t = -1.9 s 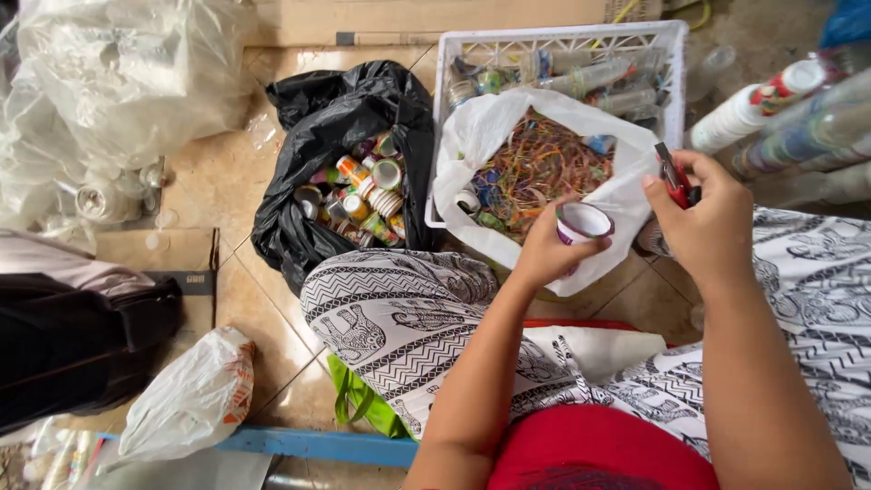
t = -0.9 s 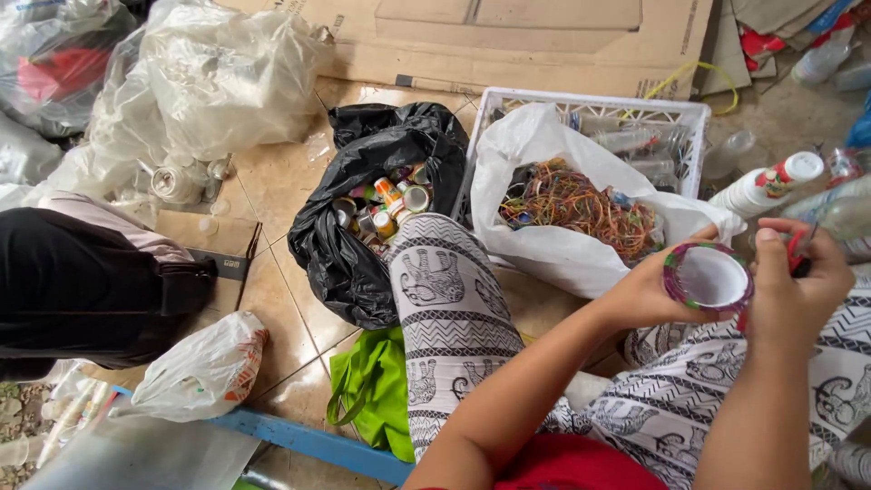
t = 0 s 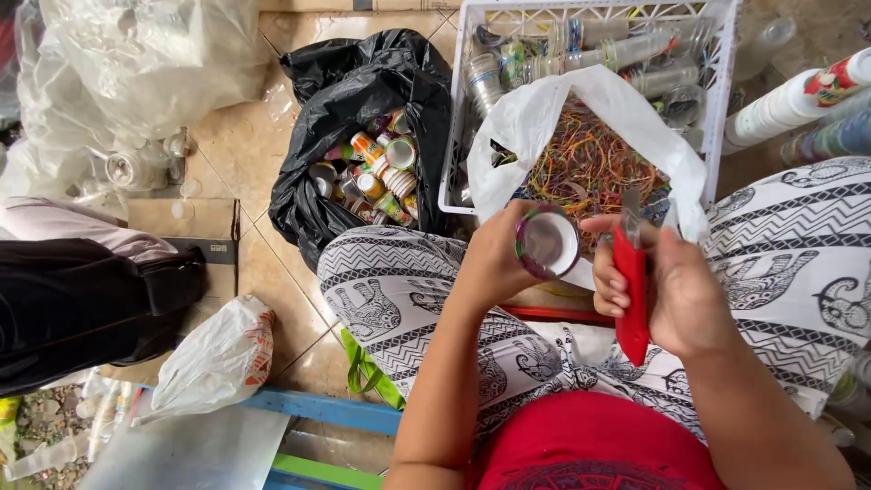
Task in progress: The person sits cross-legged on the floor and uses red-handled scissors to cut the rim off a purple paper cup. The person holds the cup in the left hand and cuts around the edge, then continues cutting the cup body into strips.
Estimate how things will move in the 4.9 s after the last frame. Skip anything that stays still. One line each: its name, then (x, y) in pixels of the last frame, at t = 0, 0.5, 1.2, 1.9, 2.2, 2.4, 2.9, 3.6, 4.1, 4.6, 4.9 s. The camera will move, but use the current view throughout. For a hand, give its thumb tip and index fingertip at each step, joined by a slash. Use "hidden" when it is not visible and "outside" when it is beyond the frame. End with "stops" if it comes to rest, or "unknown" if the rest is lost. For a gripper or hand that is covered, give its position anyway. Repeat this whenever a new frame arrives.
purple and white drink cup: (547, 244) (544, 221) (543, 212) (539, 210) (539, 212) (542, 217) (523, 207) (541, 214) stops
red-handled cutter: (630, 279) (622, 281) (594, 266) (588, 251) (590, 252) (592, 253) (613, 261) (593, 249) stops
left hand: (553, 271)/(543, 210) (560, 251)/(538, 193) (560, 218)/(542, 179) (546, 199)/(552, 180) (542, 202)/(551, 179) (553, 213)/(554, 183) (548, 208)/(523, 171) (559, 210)/(547, 177) (553, 210)/(544, 179) (556, 208)/(545, 178) (559, 213)/(547, 180)
right hand: (660, 225)/(585, 224) (618, 241)/(603, 239) (585, 248)/(583, 231) (569, 246)/(569, 234) (572, 246)/(569, 234) (573, 246)/(568, 233) (624, 230)/(612, 217) (577, 243)/(576, 228) stops

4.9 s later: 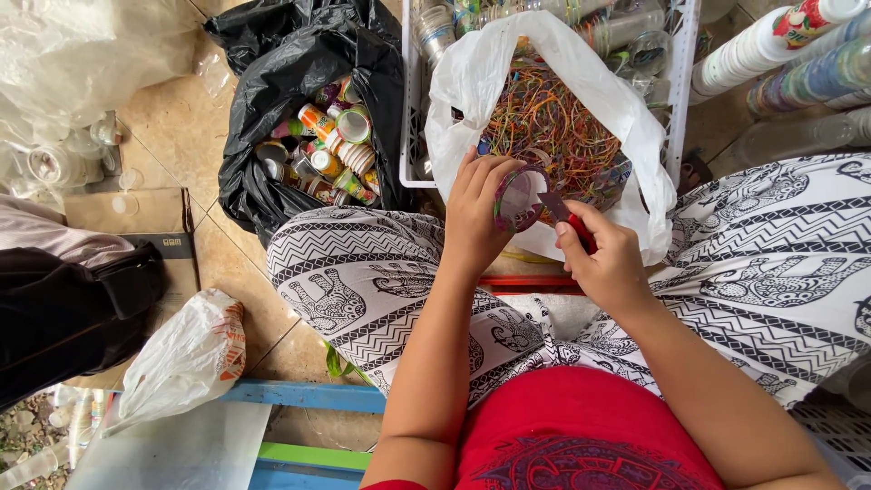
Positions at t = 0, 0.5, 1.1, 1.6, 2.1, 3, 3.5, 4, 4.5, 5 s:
red-handled cutter: (580, 231) (578, 237) (573, 250) (568, 260) (567, 261) (569, 266) (567, 265) stops
left hand: (540, 195)/(523, 160) (530, 190)/(525, 162) (534, 191)/(522, 161) (540, 199)/(520, 162) (536, 191)/(515, 157) (537, 192)/(512, 157) (534, 191)/(507, 159) (526, 193)/(514, 162) (528, 190)/(517, 160) (522, 183)/(505, 155)
right hand: (564, 225)/(556, 209) (563, 222)/(556, 205) (557, 228)/(552, 212) (556, 226)/(551, 212) (554, 226)/(547, 216) (556, 225)/(547, 217) (555, 227)/(542, 221) stops

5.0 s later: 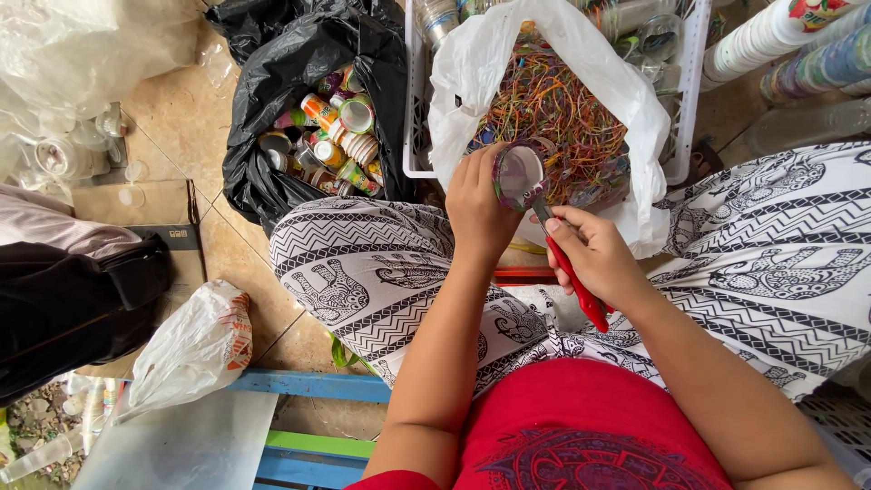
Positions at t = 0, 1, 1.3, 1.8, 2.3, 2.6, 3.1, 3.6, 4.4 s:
left hand: (525, 172)/(507, 144) (526, 167)/(503, 144) (529, 169)/(519, 145) (527, 165)/(513, 143) (516, 168)/(515, 145) (518, 170)/(509, 145) (511, 168)/(504, 143) stops

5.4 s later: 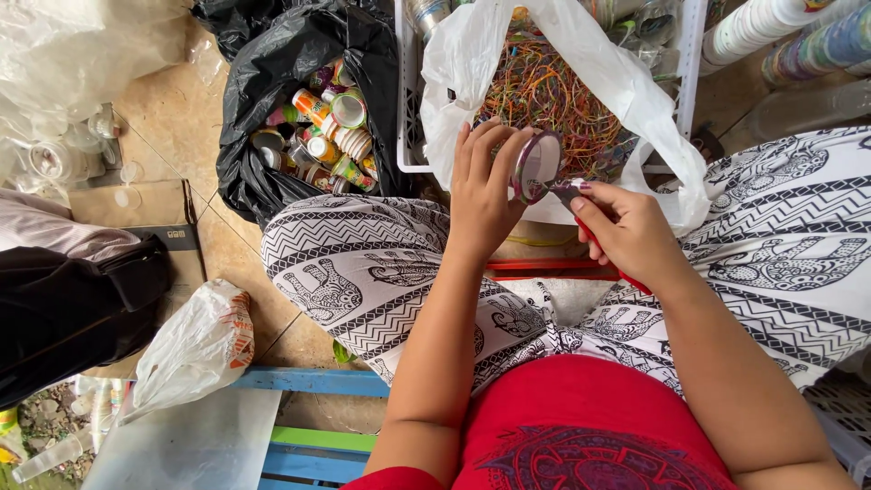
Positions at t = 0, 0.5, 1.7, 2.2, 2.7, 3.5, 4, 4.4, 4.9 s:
purple and white drink cup: (533, 167) (530, 179) (531, 173) (525, 171) (528, 170) (518, 159) (527, 161) stops
red-handled cutter: (599, 237) (592, 224) (588, 216) (580, 224) (579, 223) (577, 246) stops
left hand: (540, 167)/(527, 125) (531, 165)/(532, 141) (538, 164)/(530, 138) (533, 156)/(522, 133) (524, 154)/(523, 132) (506, 152)/(506, 126) (510, 156)/(512, 129) (512, 159)/(514, 131) (518, 151)/(523, 128)
right hand: (581, 202)/(570, 197) (577, 207)/(571, 200) (575, 208)/(559, 198) (570, 210)/(549, 201) (570, 210)/(549, 205) (564, 201)/(549, 211) (558, 205)/(551, 198) (555, 204)/(551, 211) (553, 194)/(556, 229)

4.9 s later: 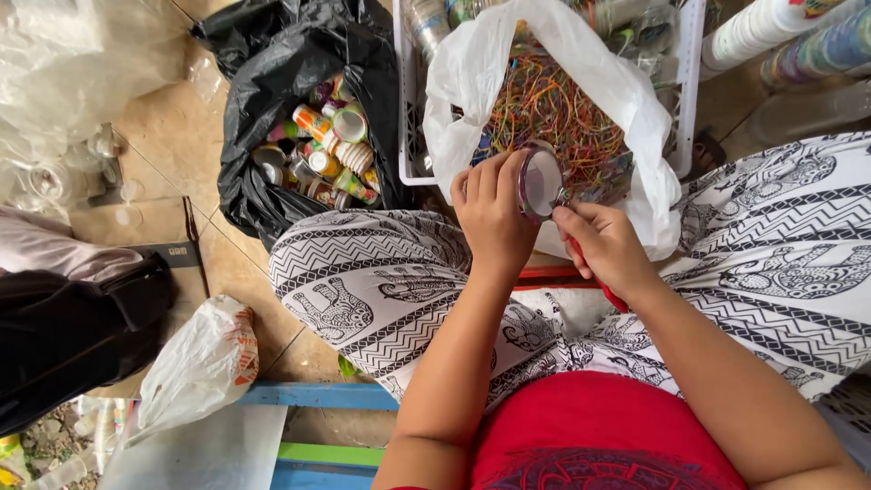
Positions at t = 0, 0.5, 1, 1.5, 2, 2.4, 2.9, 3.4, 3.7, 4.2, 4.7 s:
purple and white drink cup: (538, 182) (534, 178) (530, 168) (511, 170) (553, 194) (567, 204) (572, 180) (572, 165) (532, 170) (527, 168) (519, 171)
red-handled cutter: (585, 259) (584, 255) (606, 249) (617, 241) (612, 252) (629, 241) (637, 247) (641, 244) (628, 258) (604, 278) (607, 287)
left hand: (522, 169)/(527, 147) (514, 161)/(522, 145) (537, 196)/(507, 141) (536, 194)/(497, 149) (570, 217)/(541, 152) (572, 221)/(564, 162) (528, 178)/(524, 148) (560, 214)/(572, 167) (514, 211)/(554, 170) (510, 214)/(535, 164) (508, 219)/(523, 164)
right hand: (559, 210)/(562, 244) (567, 206)/(566, 242) (602, 195)/(581, 223) (642, 160)/(601, 160) (604, 201)/(597, 191) (607, 220)/(621, 196) (617, 232)/(626, 216) (611, 235)/(621, 223) (627, 221)/(599, 208) (593, 236)/(575, 235) (587, 233)/(563, 235)

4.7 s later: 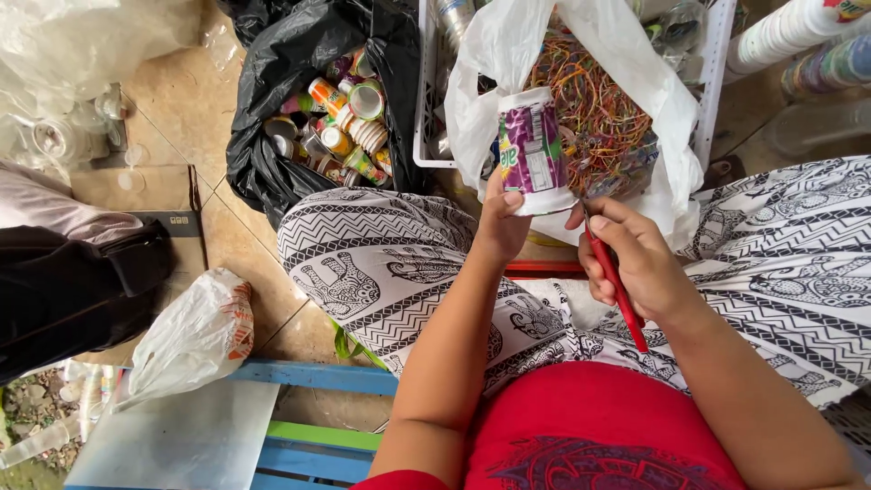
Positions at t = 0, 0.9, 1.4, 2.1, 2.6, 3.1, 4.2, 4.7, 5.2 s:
red-handled cutter: (611, 274) (610, 274) (610, 268) (608, 266) (610, 260) (614, 259) (612, 253) (609, 263) (609, 264)
left hand: (517, 200)/(536, 146) (523, 212)/(534, 146) (536, 217)/(537, 151) (543, 222)/(531, 158) (544, 222)/(537, 165) (547, 220)/(546, 163) (545, 211)/(541, 154) (545, 205)/(522, 138) (538, 210)/(515, 150)
right hand: (595, 218)/(571, 219) (595, 227)/(575, 220) (597, 218)/(578, 212) (598, 209)/(578, 209) (600, 206)/(580, 206) (604, 210)/(587, 212) (601, 208)/(581, 206) stops

